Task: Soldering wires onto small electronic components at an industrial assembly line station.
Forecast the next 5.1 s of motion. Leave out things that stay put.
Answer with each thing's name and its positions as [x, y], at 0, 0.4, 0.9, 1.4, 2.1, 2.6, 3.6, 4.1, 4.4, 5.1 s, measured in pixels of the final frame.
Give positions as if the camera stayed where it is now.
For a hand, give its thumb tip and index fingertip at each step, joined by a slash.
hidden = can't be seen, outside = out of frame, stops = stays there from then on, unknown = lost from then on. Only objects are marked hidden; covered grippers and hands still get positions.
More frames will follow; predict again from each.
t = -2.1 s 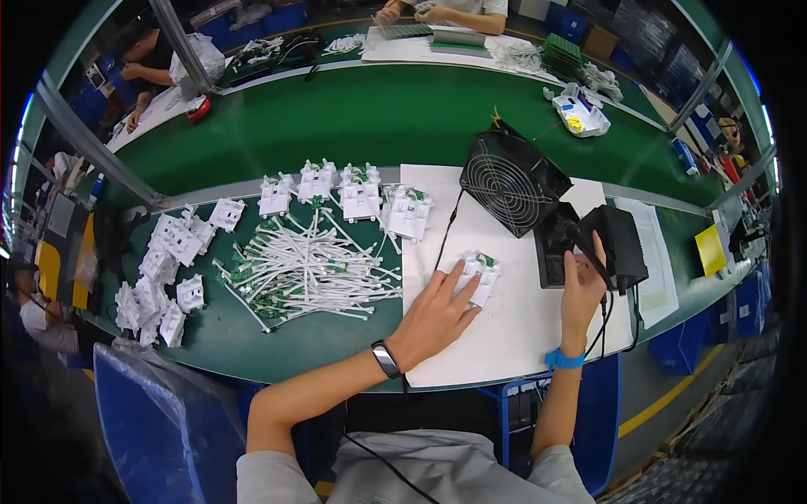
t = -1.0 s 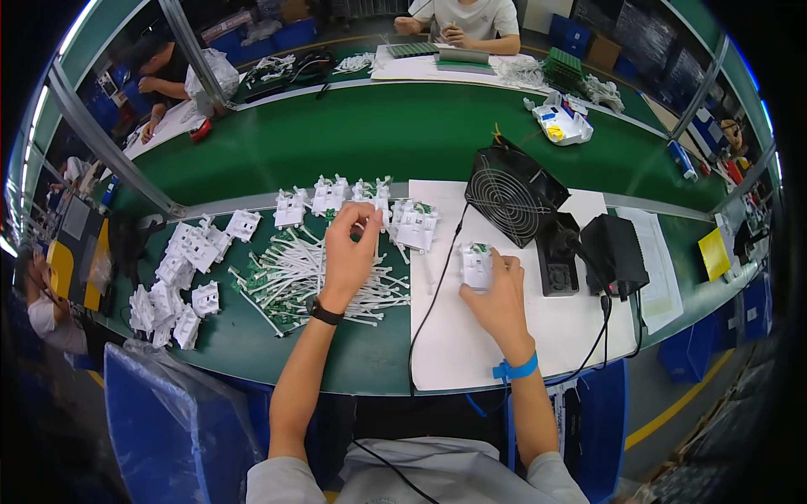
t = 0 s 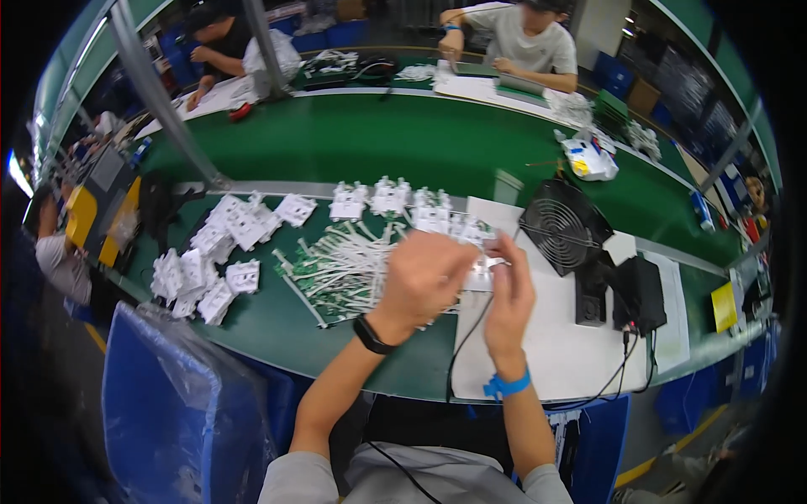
white wire with small green circuit board: [487, 262] [520, 272] [487, 291] [483, 294] [485, 296] [455, 313] [476, 349] [477, 354] [467, 361] [469, 364]
white plastic housing: [242, 277] [242, 277] [262, 269] [262, 262] [265, 272] [409, 301] [444, 340] [449, 341] [444, 344] [442, 345]
left hand: [465, 264]/[470, 254] [383, 256]/[369, 234] [275, 279]/[259, 256] [275, 259]/[258, 252] [274, 285]/[246, 262] [408, 313]/[397, 269] [447, 355]/[435, 309] [456, 361]/[448, 313] [453, 364]/[445, 316] [450, 362]/[441, 319]
right hand: [490, 267]/[499, 233] [529, 263]/[503, 254] [491, 279]/[468, 274] [487, 284]/[465, 274] [481, 286]/[473, 287] [444, 312]/[442, 305] [460, 323]/[445, 330] [466, 325]/[447, 312] [459, 331]/[439, 314] [457, 336]/[450, 341]

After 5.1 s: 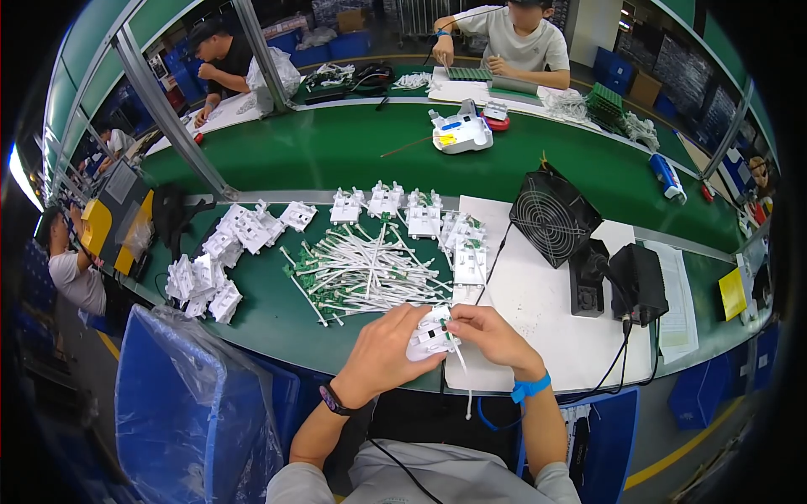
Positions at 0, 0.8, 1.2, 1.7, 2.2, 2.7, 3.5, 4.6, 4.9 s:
white wire with small green circuit board: [459, 354] [467, 292] [492, 290] [498, 307] [509, 338] [514, 312] [512, 319] hidden hidden
white plastic housing: [430, 334] [437, 289] [480, 283] [488, 294] [514, 328] [518, 304] [510, 310] hidden hidden
black soldering iron: [610, 275] [610, 275] [610, 275] [610, 275] [616, 285] [615, 315] [580, 323] stops
left hand: [439, 351]/[428, 309] [449, 285]/[442, 272] [483, 273]/[476, 261] [503, 290]/[499, 278] [524, 325]/[517, 302] [524, 302]/[528, 275] [496, 327]/[516, 314] unknown
right hand: [446, 327]/[441, 332] [484, 310]/[481, 299] [502, 319]/[498, 303] [525, 332]/[526, 321] [601, 273]/[608, 267] [621, 310]/[620, 311] [581, 319]/[580, 323] stops

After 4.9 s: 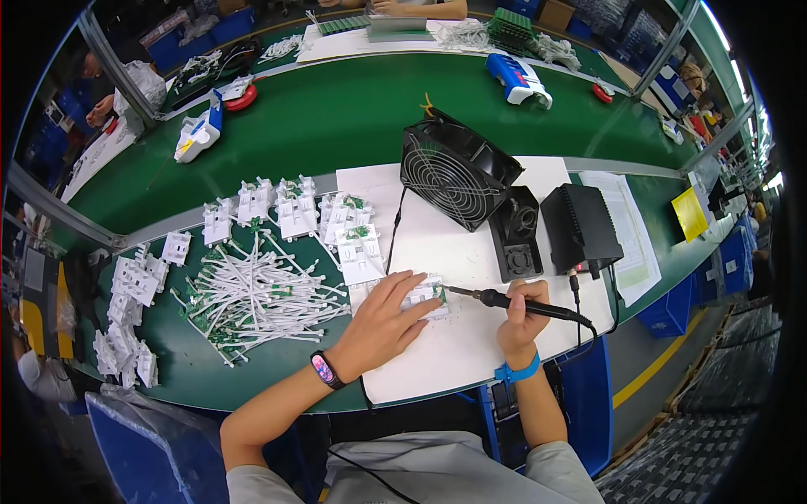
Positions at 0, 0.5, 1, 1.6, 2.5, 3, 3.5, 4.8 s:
black soldering iron: [509, 302] [518, 306] [516, 313] [515, 316] [532, 311] [542, 311] [538, 311] [538, 299]
right hand: [514, 292]/[514, 294] [527, 294]/[524, 300] [519, 304]/[511, 307] [509, 306]/[508, 310] [520, 304]/[517, 305] [533, 313]/[528, 308] [521, 312]/[524, 308] [545, 294]/[539, 289]

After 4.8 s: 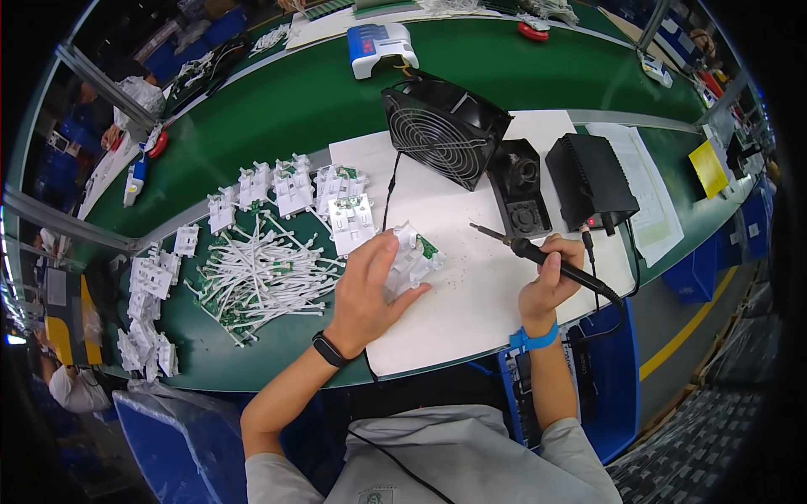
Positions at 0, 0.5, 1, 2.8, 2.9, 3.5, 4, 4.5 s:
white wire with small green circuit board: [419, 268] [418, 265] [407, 269] [424, 285] [427, 290] [422, 288] [405, 275] [406, 271]
white plastic housing: [411, 258] [411, 258] [400, 270] [421, 282] [422, 285] [422, 280] [403, 267] [403, 261]
black soldering iron: [542, 257] [541, 256] [541, 257] [554, 186] stops
left hand: [421, 285]/[392, 235] [421, 283]/[393, 232] [403, 289]/[389, 231] [433, 315]/[411, 247] [437, 317]/[415, 246] [423, 300]/[407, 244] [409, 287]/[388, 235] [409, 284]/[388, 231]
right hand: [553, 252]/[546, 247] [553, 250]/[547, 246] [551, 250]/[546, 247] [526, 192]/[539, 176] [520, 231]/[530, 219] [433, 282]/[441, 265] [418, 263]/[423, 251] [421, 254]/[429, 246]

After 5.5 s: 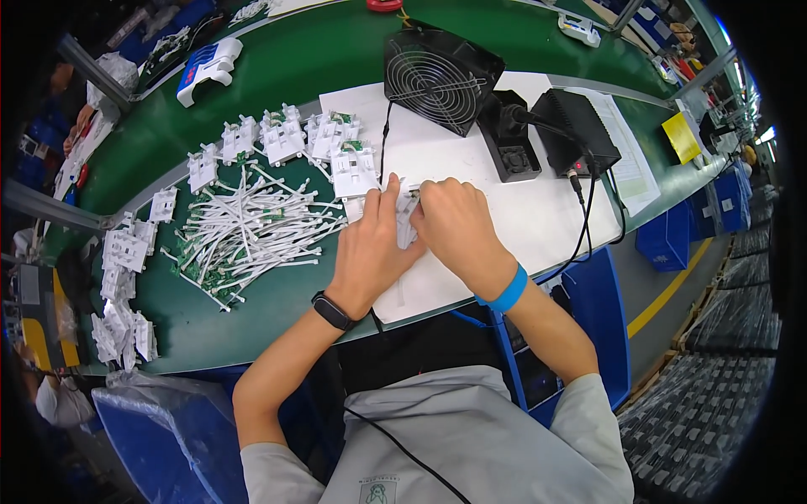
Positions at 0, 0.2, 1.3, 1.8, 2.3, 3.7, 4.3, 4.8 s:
white wire with small green circuit board: [409, 224] [409, 221] [417, 228] [416, 229] [418, 227] [426, 231] [421, 221] [432, 232]
white plastic housing: [406, 214] [408, 214] [416, 214] [416, 214] [417, 212] [421, 221] [411, 215] [419, 226]
left hand: [416, 235]/[391, 176] [417, 235]/[392, 176] [418, 236]/[399, 178] [416, 237]/[398, 179] [415, 236]/[401, 180] [411, 242]/[412, 183] [423, 241]/[404, 171] [428, 253]/[410, 181]
right hand: [426, 213]/[430, 212] [425, 211]/[431, 210] [434, 207]/[445, 207] [434, 209]/[445, 204] [433, 209]/[443, 203] [439, 216]/[450, 205] [443, 209]/[442, 204] [448, 215]/[441, 211]

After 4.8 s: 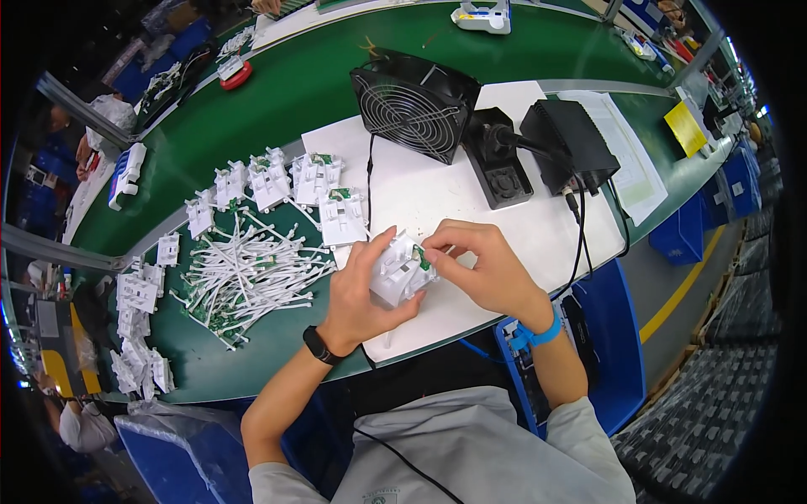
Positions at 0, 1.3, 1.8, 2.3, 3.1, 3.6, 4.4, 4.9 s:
white wire with small green circuit board: [415, 275] [431, 278] [428, 270] [421, 269] [426, 261] [423, 254] [431, 254] [420, 246]
white plastic housing: [402, 270] [427, 264] [420, 259] [416, 258] [417, 254] [416, 248] [423, 247] [415, 240]
black soldering iron: [532, 146] [533, 146] [534, 147] [561, 162] [563, 184] [563, 181] [569, 165] [574, 169]
left hand: [416, 292]/[388, 226] [432, 292]/[428, 226] [427, 284]/[416, 219] [423, 283]/[413, 221] [416, 277]/[416, 234] [418, 275]/[410, 225] [425, 266]/[416, 217] [421, 264]/[408, 213]
right hand: [429, 257]/[424, 253] [505, 143]/[512, 130] [512, 138]/[519, 134] [547, 145]/[550, 146] [583, 193]/[570, 184] [579, 188]/[568, 179] [593, 168]/[579, 163] [610, 176]/[593, 167]

